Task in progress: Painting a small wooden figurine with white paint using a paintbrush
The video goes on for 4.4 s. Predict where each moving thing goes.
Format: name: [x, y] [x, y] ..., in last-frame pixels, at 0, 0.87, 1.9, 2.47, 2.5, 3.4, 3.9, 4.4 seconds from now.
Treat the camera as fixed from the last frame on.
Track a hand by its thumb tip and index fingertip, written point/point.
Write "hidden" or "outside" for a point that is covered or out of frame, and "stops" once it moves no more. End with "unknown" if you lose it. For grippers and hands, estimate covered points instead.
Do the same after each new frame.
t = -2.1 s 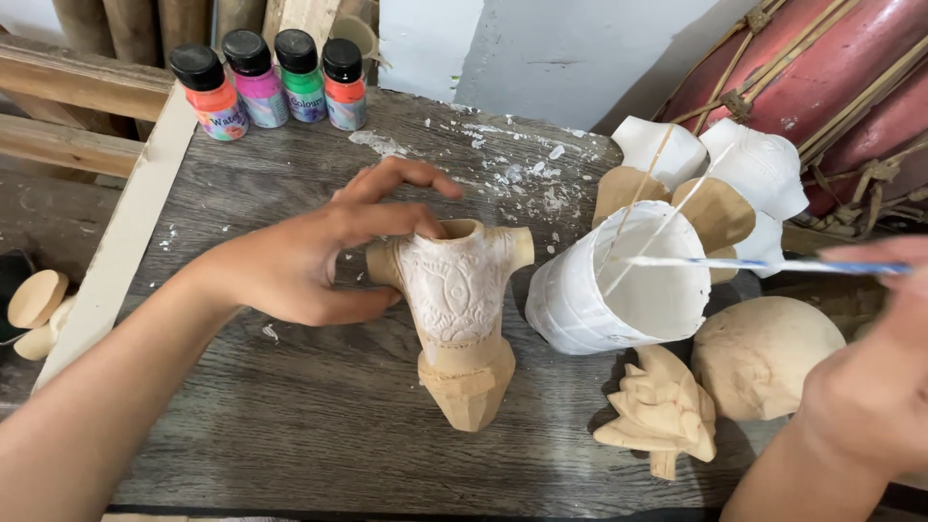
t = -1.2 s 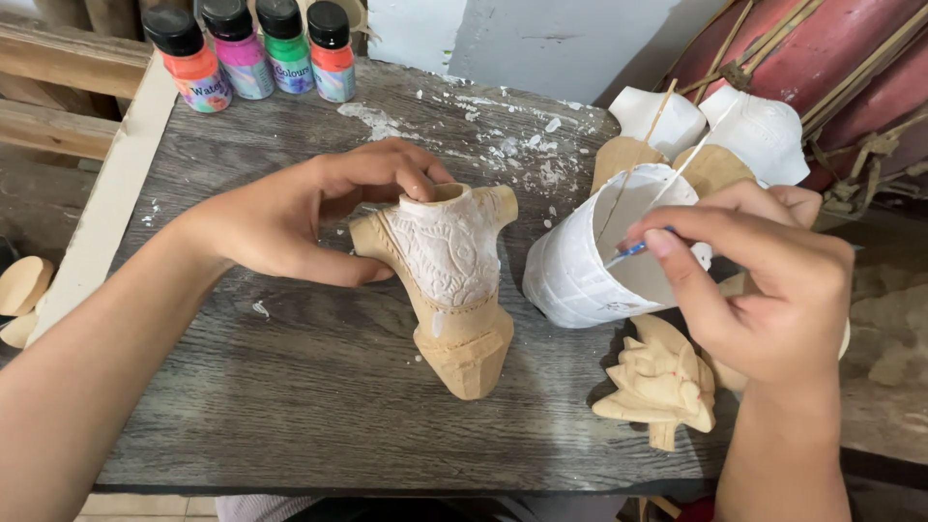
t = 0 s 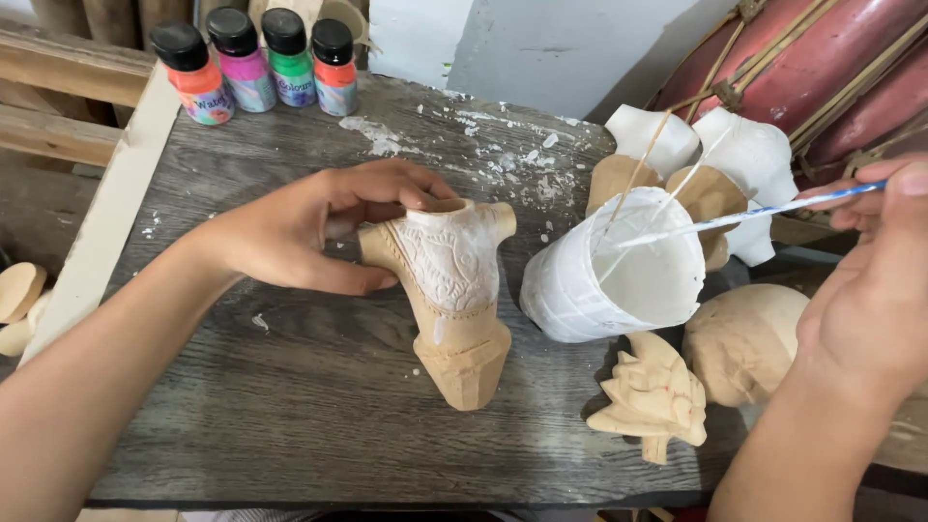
blue and white paintbrush: [751, 215] [731, 228] [624, 329] [615, 324] [622, 322] [634, 325] [618, 322] [600, 339]
right hand: [909, 178]/[867, 182] [869, 179]/[842, 188] [738, 328]/[712, 318] [714, 327]/[690, 306] [736, 325]/[712, 311] [764, 330]/[738, 318] [728, 325]/[706, 315] [721, 335]/[697, 324]

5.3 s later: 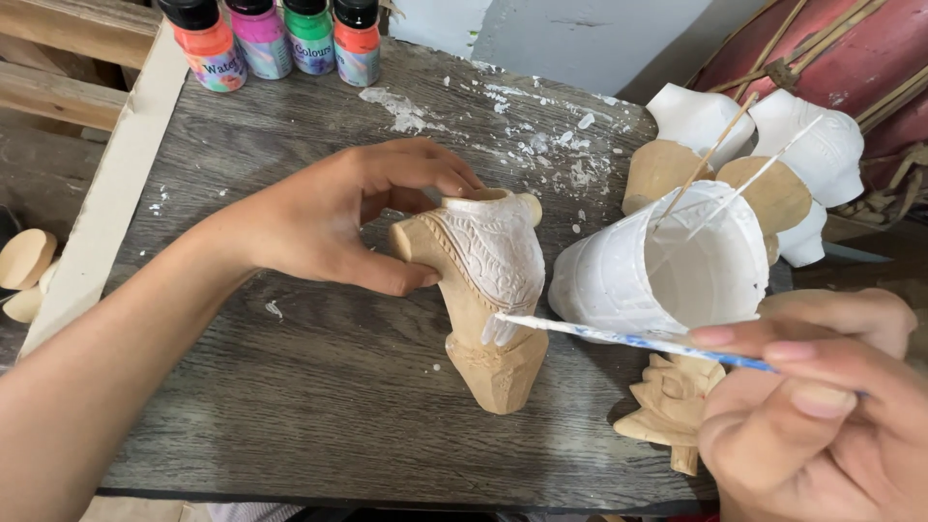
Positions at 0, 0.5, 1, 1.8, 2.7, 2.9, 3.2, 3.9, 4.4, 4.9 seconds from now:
blue and white paintbrush: [674, 349] [681, 363] [685, 372] [674, 378] [660, 366] [699, 353] [695, 364] [663, 358] [667, 360] [690, 343]
right hand: [846, 364]/[812, 349] [866, 394]/[821, 370] [872, 399]/[813, 367] [824, 385]/[735, 365] [808, 369]/[771, 356] [865, 383]/[820, 355] [863, 382]/[786, 364] [821, 367]/[775, 350] [798, 372]/[764, 344] [863, 385]/[816, 353]

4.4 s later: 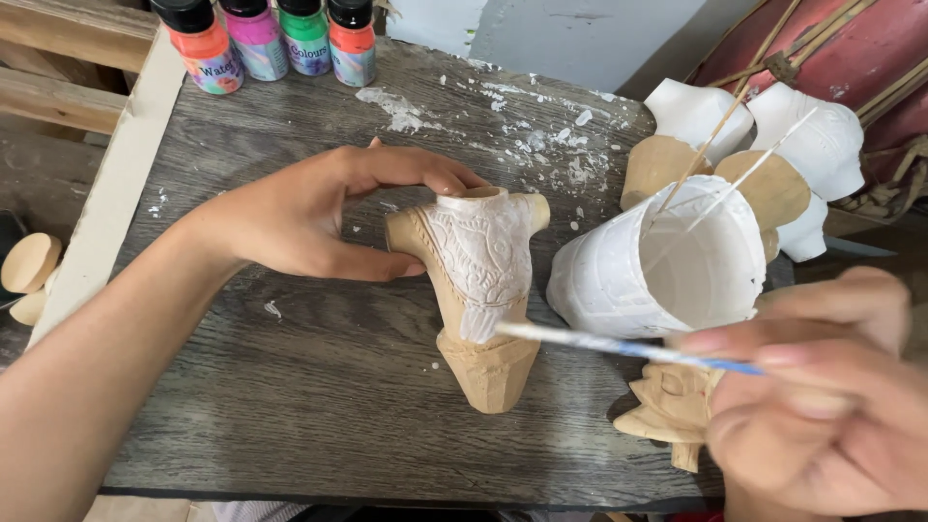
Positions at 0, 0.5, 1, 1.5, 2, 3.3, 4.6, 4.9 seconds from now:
blue and white paintbrush: [661, 354] [683, 337] [666, 344] [666, 350] [664, 362] [665, 340] [678, 352] [674, 347]
right hand: [792, 364]/[757, 336] [855, 375]/[809, 345] [841, 367]/[804, 345] [841, 376]/[809, 354] [830, 401]/[792, 368] [832, 348]/[796, 334] [855, 366]/[816, 345] [842, 375]/[811, 348]

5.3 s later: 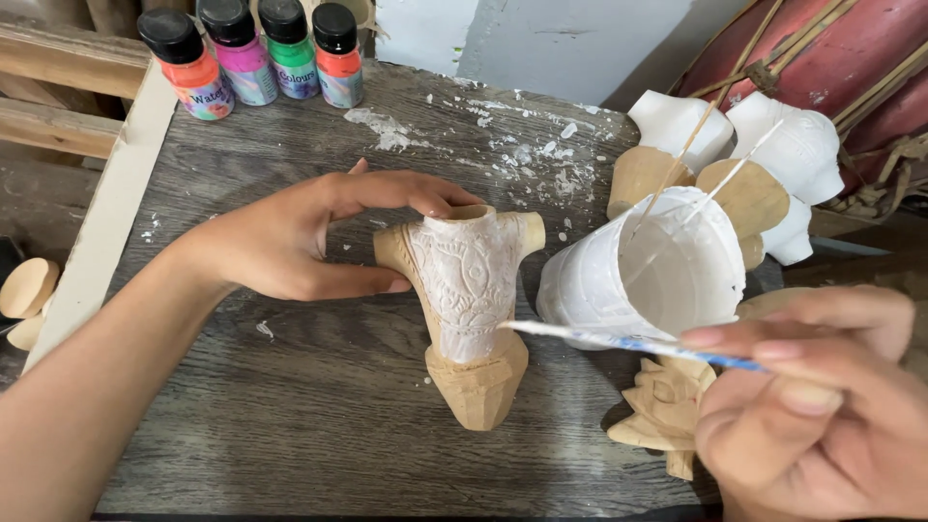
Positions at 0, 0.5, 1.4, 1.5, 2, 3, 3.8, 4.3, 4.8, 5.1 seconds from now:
blue and white paintbrush: [667, 348] [651, 365] [617, 378] [649, 373] [598, 389] [671, 356] [635, 370] [645, 386] [686, 379] [666, 381]
left hand: [401, 284]/[453, 225] [400, 283]/[455, 229] [403, 279]/[457, 227] [400, 279]/[457, 227] [400, 282]/[454, 228] [401, 276]/[456, 230] [404, 294]/[452, 228] [419, 305]/[458, 230] [435, 315]/[457, 229] [436, 314]/[456, 226]
right hand: [818, 361]/[778, 350] [808, 375]/[753, 348] [727, 383]/[710, 361] [778, 402]/[754, 377] [709, 392]/[679, 376] [814, 380]/[777, 359] [781, 386]/[738, 365] [805, 407]/[771, 387] [822, 403]/[798, 377] [815, 392]/[776, 378]

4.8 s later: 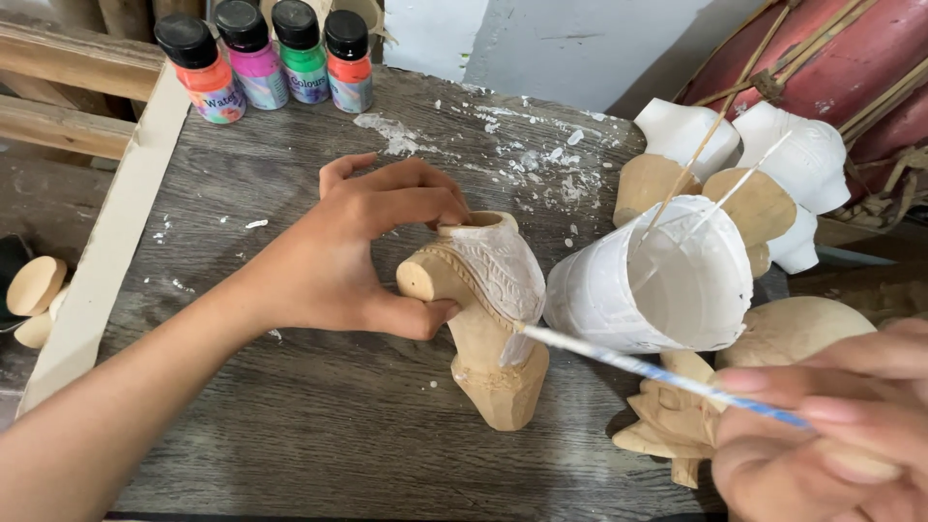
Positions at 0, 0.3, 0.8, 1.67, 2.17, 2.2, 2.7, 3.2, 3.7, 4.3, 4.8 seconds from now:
blue and white paintbrush: [693, 387] [674, 389] [657, 384] [656, 371] [649, 383] [649, 379] [728, 340] [808, 282] [671, 282] [808, 251] [825, 233]
right hand: [830, 412]/[807, 387] [823, 401]/[785, 388] [803, 391]/[766, 384] [797, 382]/[753, 364] [778, 390]/[741, 368] [778, 383]/[744, 358] outside/[858, 367] outside/[879, 268] [697, 261]/[685, 268] outside/[915, 235] outside

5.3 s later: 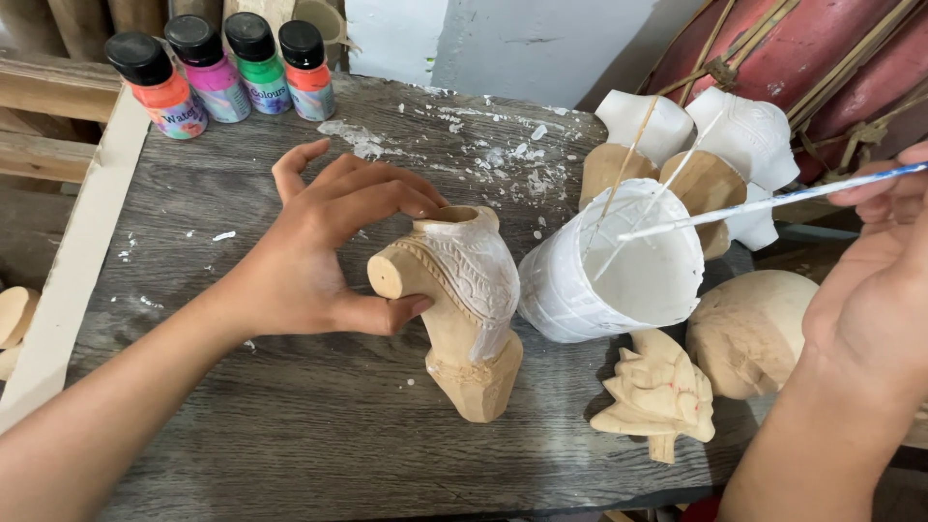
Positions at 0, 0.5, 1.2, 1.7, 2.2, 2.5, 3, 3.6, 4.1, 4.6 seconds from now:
blue and white paintbrush: [773, 202] [638, 279] [628, 350] [652, 332] [587, 367] [581, 372] [562, 377] [626, 359] [606, 370] [625, 374]
left hand: [425, 317]/[430, 225] [443, 308]/[444, 222] [445, 299]/[447, 216] stops
right hand: outside/[908, 162] [775, 223]/[741, 226] [754, 343]/[716, 328] [803, 343]/[756, 336] [698, 371]/[667, 356] [697, 395]/[672, 367] [660, 384]/[643, 381] [762, 369]/[709, 351] [725, 375]/[666, 353] [750, 373]/[687, 349]

